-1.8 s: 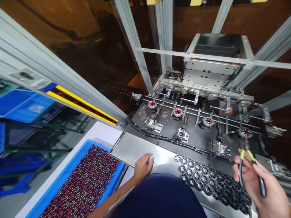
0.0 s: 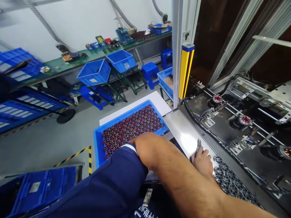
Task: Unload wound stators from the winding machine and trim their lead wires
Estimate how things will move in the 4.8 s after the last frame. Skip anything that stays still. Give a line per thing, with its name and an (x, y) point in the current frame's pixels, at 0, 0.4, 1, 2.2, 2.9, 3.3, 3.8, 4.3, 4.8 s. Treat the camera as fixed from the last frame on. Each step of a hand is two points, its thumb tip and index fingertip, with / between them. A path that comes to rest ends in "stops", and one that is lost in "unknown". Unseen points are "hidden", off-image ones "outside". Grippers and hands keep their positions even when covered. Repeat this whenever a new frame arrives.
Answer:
red wound stator: (217, 99) (217, 99) (219, 100) (218, 100) (183, 126) (192, 129) stops
red wound stator: (246, 120) (246, 120) (246, 120) (244, 121) (190, 141) hidden hidden hidden (189, 136)
copper wound stator: (286, 151) (286, 151) (286, 151) (286, 151) (286, 151) (286, 151) (288, 152) (284, 153) outside
right hand: (194, 153)/(199, 148) (199, 156)/(204, 152) (249, 124)/(249, 119) (240, 124)/(242, 122) (190, 142)/(189, 140) (271, 169)/(266, 161) outside outside outside

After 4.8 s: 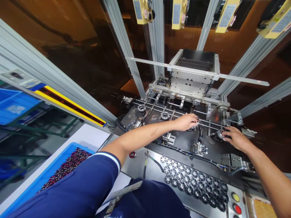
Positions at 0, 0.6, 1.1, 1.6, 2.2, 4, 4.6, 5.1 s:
copper wound stator: (195, 123) (177, 138) (167, 141) (112, 163) (121, 157) stops
copper wound stator: (224, 134) (224, 134) (223, 132) (167, 153) (128, 164) stops
bare stator core: hidden hidden hidden hidden (166, 177) (133, 162) (144, 106) (146, 106)
left hand: (197, 126)/(197, 125) (176, 143)/(170, 137) (169, 151)/(160, 140) (117, 164)/(112, 159) (115, 169)/(110, 166) (118, 172)/(129, 155) (117, 154)/(114, 146) (117, 153)/(114, 146)
right hand: (222, 137)/(222, 133) (225, 136)/(223, 136) (220, 133)/(223, 130) (157, 168)/(154, 159) (164, 181)/(164, 174) (127, 158)/(121, 162) (139, 107)/(140, 105) (141, 109)/(143, 107)

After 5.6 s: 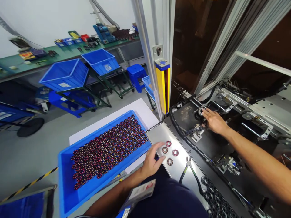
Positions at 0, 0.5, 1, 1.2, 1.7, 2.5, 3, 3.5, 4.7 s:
bare stator core: hidden (205, 181) (214, 199) outside outside (228, 134) (227, 133) (230, 136) (230, 136)
bare stator core: hidden hidden hidden hidden hidden (209, 189) (208, 189) (214, 188) (281, 179)
left hand: (166, 155)/(165, 143) (204, 191)/(205, 185) (216, 209)/(214, 190) outside/(217, 207) outside/(222, 216) (202, 203)/(204, 197) (205, 202)/(202, 195) (215, 200)/(219, 189) outside/(217, 217)
right hand: (200, 118)/(200, 113) (229, 200)/(230, 191) outside/(225, 209) outside outside (227, 136)/(226, 133) (223, 134)/(223, 132) (242, 190)/(240, 167) (284, 185)/(275, 183)

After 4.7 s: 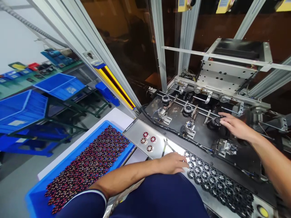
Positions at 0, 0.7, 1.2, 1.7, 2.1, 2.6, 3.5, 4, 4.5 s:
bare stator core: (187, 163) (187, 168) (186, 171) (191, 175) (193, 180) (193, 180) (254, 136) (253, 139) (252, 139)
left hand: (185, 174)/(188, 168) (183, 174)/(190, 176) (185, 182)/(185, 177) (190, 184)/(191, 170) (193, 192)/(194, 175) (191, 191)/(199, 182) (164, 150)/(162, 138) (158, 149)/(156, 140) (157, 150)/(157, 142)
right hand: (217, 123)/(215, 126) (214, 123)/(213, 122) (212, 122)/(213, 121) (195, 182)/(190, 164) (199, 191)/(194, 179) (196, 187)/(182, 180) (255, 137)/(250, 140) (258, 135)/(257, 134) (262, 128)/(258, 131)

